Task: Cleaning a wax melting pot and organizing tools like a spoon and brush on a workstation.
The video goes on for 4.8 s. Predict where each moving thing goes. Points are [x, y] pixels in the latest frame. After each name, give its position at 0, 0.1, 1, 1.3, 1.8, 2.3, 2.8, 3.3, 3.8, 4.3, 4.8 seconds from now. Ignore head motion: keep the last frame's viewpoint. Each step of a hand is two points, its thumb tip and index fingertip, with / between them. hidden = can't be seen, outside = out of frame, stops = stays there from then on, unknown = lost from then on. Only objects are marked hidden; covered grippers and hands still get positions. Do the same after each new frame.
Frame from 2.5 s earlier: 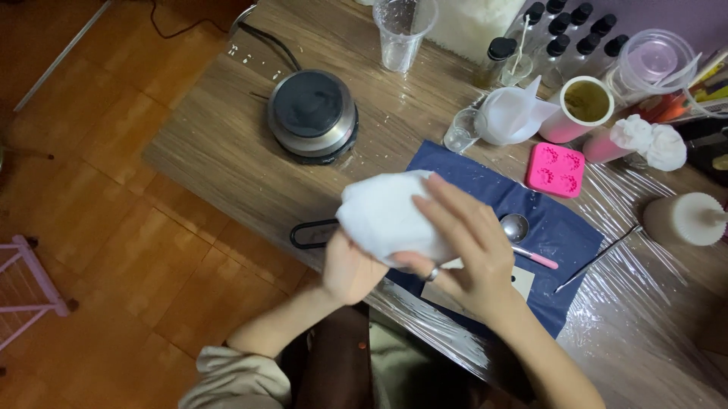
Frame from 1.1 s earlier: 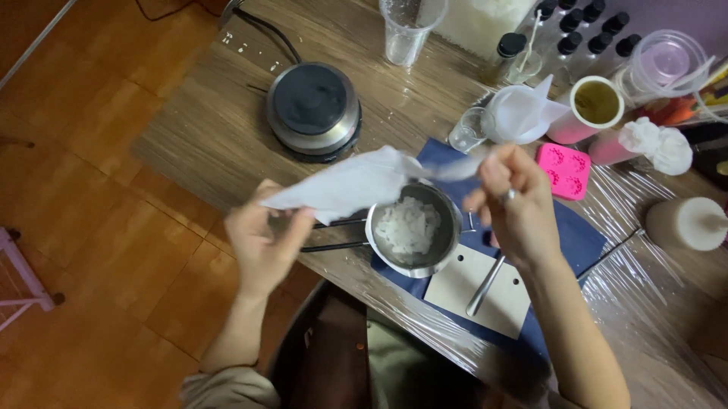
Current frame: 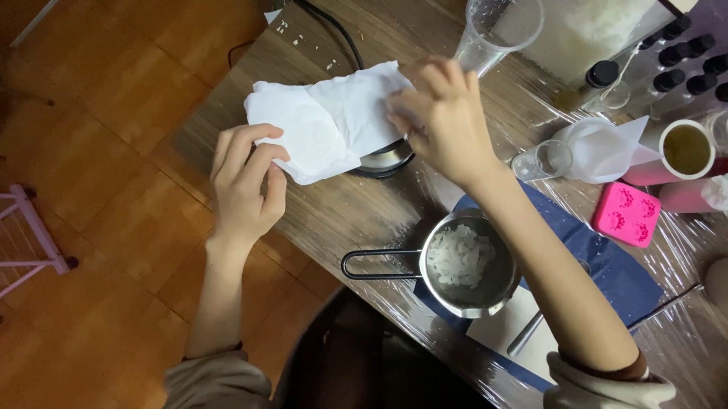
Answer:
white paper towel: [330, 119] [328, 121] [288, 161] [357, 178] [323, 167] [315, 132] [343, 128] [390, 122] [348, 132] [307, 146] [306, 153]
steel wax melting pot with black handle: [469, 264] [469, 264] [469, 264] [469, 264] [469, 264] [469, 264] [469, 264] [469, 264] [496, 215] [376, 113] [375, 116]
left hand: [267, 160]/[283, 162] [269, 167]/[282, 166] [264, 190]/[213, 127] [352, 236]/[297, 141] [211, 168]/[245, 183] [181, 197]/[214, 196] [345, 193]/[342, 152] [403, 186]/[392, 117] [328, 169]/[319, 132] [338, 186]/[320, 154] [322, 187]/[317, 171]
right hand: [390, 112]/[394, 107] [407, 124]/[383, 110] [373, 177]/[332, 172] [363, 212]/[357, 215] [416, 180]/[415, 184] [403, 114]/[385, 118] [424, 226]/[416, 194] [387, 274]/[371, 245] [393, 269]/[377, 262] [376, 219]/[363, 217] [404, 293]/[411, 197]

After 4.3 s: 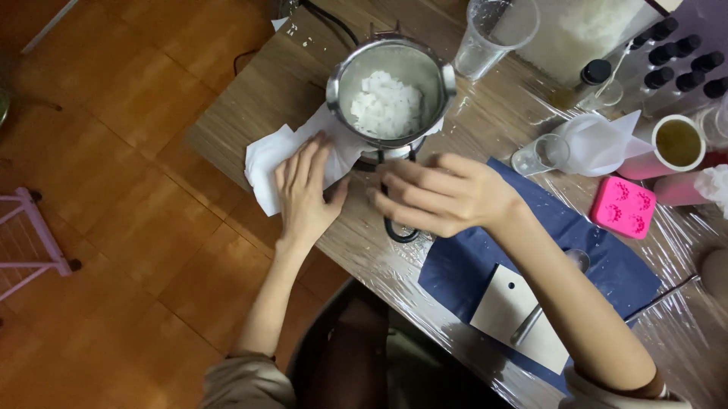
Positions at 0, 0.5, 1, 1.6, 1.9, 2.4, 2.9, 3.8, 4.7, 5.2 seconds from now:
white paper towel: [318, 136] [317, 143] [321, 139] [325, 132] [334, 131] [338, 130] [299, 152] [302, 148] [323, 138] [321, 141]
steel wax melting pot with black handle: [390, 93] [389, 97] [393, 92] [402, 87] [392, 78] [423, 91] [378, 94] [391, 102] [370, 76] [393, 91]
left hand: [347, 175]/[330, 143] [332, 177]/[328, 160] [340, 177]/[329, 151] [341, 175]/[336, 138] stops
right hand: [388, 194]/[376, 193] [415, 263]/[421, 174] [431, 176]/[460, 152] [430, 150]/[468, 138] [420, 145]/[458, 135] [457, 155]/[491, 134] [415, 161]/[450, 145] [433, 165]/[468, 145] [410, 132]/[451, 111] [433, 147]/[475, 125]

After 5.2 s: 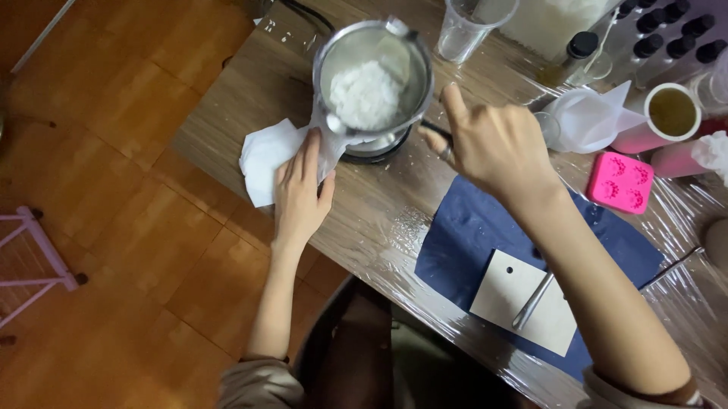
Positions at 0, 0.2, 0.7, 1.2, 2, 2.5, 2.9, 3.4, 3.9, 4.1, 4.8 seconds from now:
white paper towel: [307, 136] [321, 129] [332, 122] [275, 153] [274, 152] [297, 143] [319, 138] [347, 119] stops
steel wax melting pot with black handle: [373, 80] [361, 60] [414, 57] [343, 92] [348, 94] [369, 74] [407, 127] [410, 204] [413, 210] [409, 212] [415, 200]
left hand: [331, 170]/[317, 133] [332, 171]/[317, 134] [332, 171]/[316, 132] [331, 173]/[318, 146] [332, 173]/[318, 144] [335, 173]/[320, 133] [329, 171]/[305, 132] [336, 194]/[365, 175] [336, 202]/[379, 181] [332, 183]/[375, 164] [334, 212]/[359, 187]
right hand: [420, 134]/[460, 108] [401, 119]/[445, 96] [453, 111]/[498, 94] [397, 155]/[421, 122] [402, 157]/[429, 127] [412, 136]/[446, 116] [471, 195]/[498, 163] [483, 267]/[511, 221] [476, 264]/[519, 228] [480, 270]/[508, 222] [483, 260]/[513, 221]

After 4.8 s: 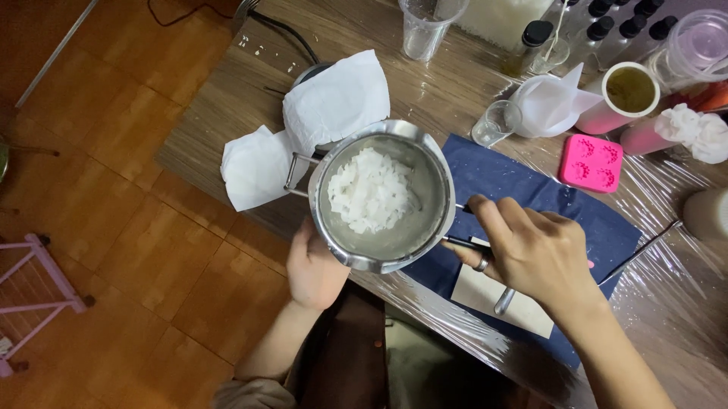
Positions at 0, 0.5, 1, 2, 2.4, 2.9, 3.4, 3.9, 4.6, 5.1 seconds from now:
white paper towel: [312, 122] [312, 122] [270, 147] [276, 144] [293, 134] [275, 151] [292, 138] [296, 130] [291, 126] [293, 124]
steel wax melting pot with black handle: [382, 197] [374, 134] [338, 91] [312, 77] [336, 72] [324, 95] [342, 68] [351, 68] [350, 72] [347, 73]
left hand: [307, 213]/[332, 189] [284, 235]/[294, 180] [318, 188]/[285, 151] [336, 196]/[309, 153] [333, 195]/[303, 151] [333, 195]/[293, 149] [338, 189]/[277, 140] [349, 170]/[274, 124] [355, 169]/[278, 123] [360, 169]/[284, 120]
right hand: [448, 248]/[475, 209] [431, 194]/[463, 160] [383, 151]/[410, 79] [368, 92]/[378, 115] [375, 108]/[409, 81] [367, 159]/[392, 136] [378, 136]/[403, 118] [387, 137]/[417, 112] [389, 134]/[417, 111] [382, 137]/[415, 111]

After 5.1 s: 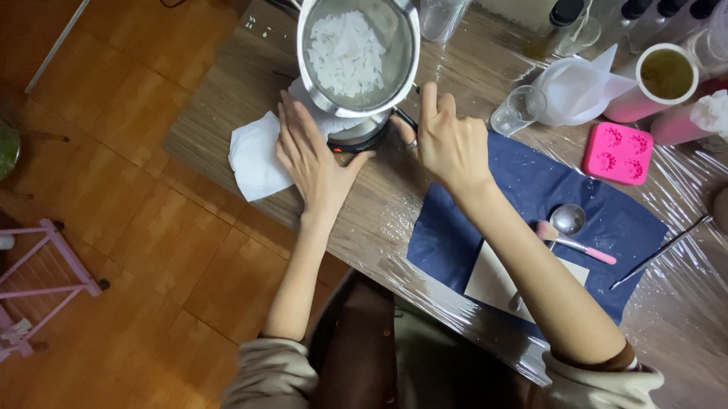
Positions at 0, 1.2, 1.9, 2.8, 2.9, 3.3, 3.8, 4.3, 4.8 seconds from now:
white paper towel: [301, 108] [274, 138] [278, 133] [290, 121] [277, 130] [307, 119] [280, 130] [305, 119] [278, 134]
steel wax melting pot with black handle: [358, 52] [337, 83] [328, 72] [361, 55] [355, 70] [315, 47] [345, 67] [349, 50] [315, 64]
left hand: [370, 155]/[292, 103] [340, 150]/[295, 119] [342, 149]/[297, 118] [337, 148]/[294, 113] [335, 149]/[296, 114] [337, 154]/[296, 115] [335, 152]/[296, 110] [337, 153]/[296, 112] [330, 155]/[296, 119]
right hand: [395, 121]/[429, 94] [417, 89]/[414, 91] [408, 115]/[400, 85] [441, 110]/[442, 71] [429, 134]/[435, 84] [404, 106]/[398, 70] [432, 134]/[427, 101] [433, 112]/[431, 92] [400, 119]/[397, 101]

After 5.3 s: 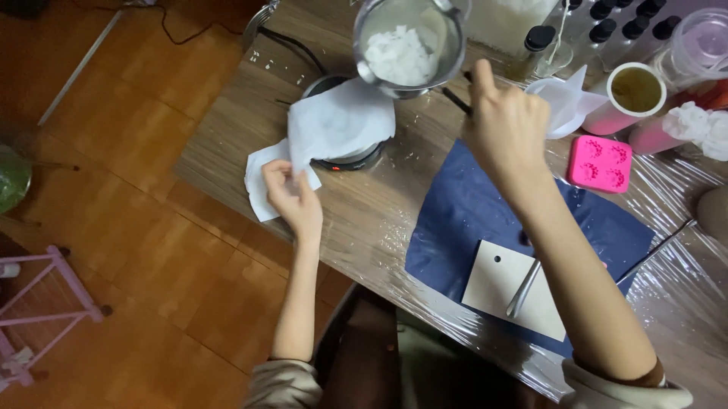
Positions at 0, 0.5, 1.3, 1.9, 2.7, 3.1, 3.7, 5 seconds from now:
white paper towel: [318, 134] [300, 147] [307, 148] [310, 142] [272, 184] [286, 177] [320, 128] [319, 131]
steel wax melting pot with black handle: [408, 43] [364, 94] [350, 83] [340, 73] [484, 45] [489, 53] [490, 61] [475, 68]
left hand: [297, 172]/[291, 170] [294, 175]/[272, 164] [287, 160]/[296, 158] [277, 167]/[290, 160] [230, 207]/[231, 191] [282, 194]/[299, 189] [310, 141]/[330, 122] [335, 158]/[320, 131]
right hand: [493, 115]/[487, 88] [442, 136]/[448, 125] [436, 131]/[437, 107] [427, 116]/[420, 107] [515, 105]/[554, 106] [525, 118]/[563, 115] [531, 130]/[570, 124] [523, 142]/[563, 129]

